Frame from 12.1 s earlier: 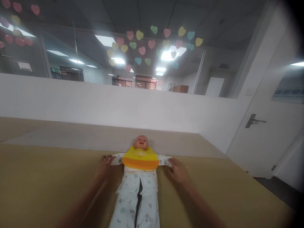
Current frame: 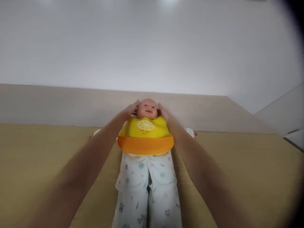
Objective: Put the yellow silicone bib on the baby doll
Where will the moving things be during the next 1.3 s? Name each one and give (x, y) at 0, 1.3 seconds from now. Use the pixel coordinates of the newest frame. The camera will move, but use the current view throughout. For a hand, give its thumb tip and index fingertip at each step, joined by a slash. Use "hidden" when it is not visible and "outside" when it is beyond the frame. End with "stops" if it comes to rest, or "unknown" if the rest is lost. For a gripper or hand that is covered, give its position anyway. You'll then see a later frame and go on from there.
yellow silicone bib: (146, 135) outside
baby doll in white pajamas: (147, 161) outside
left hand: (139, 99)/(143, 109) (100, 147)/(136, 144)

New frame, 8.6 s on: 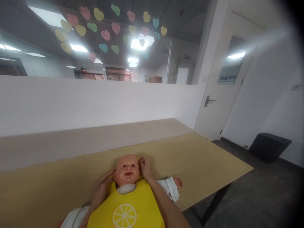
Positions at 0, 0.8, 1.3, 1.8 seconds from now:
yellow silicone bib: (126, 212) (125, 219) outside outside
left hand: (113, 177)/(116, 171) (112, 175)/(109, 169) (115, 181)/(118, 177) (125, 208)/(130, 187)
right hand: (140, 159)/(139, 162) (145, 152)/(147, 158) (131, 187)/(133, 187) (133, 201)/(128, 191)

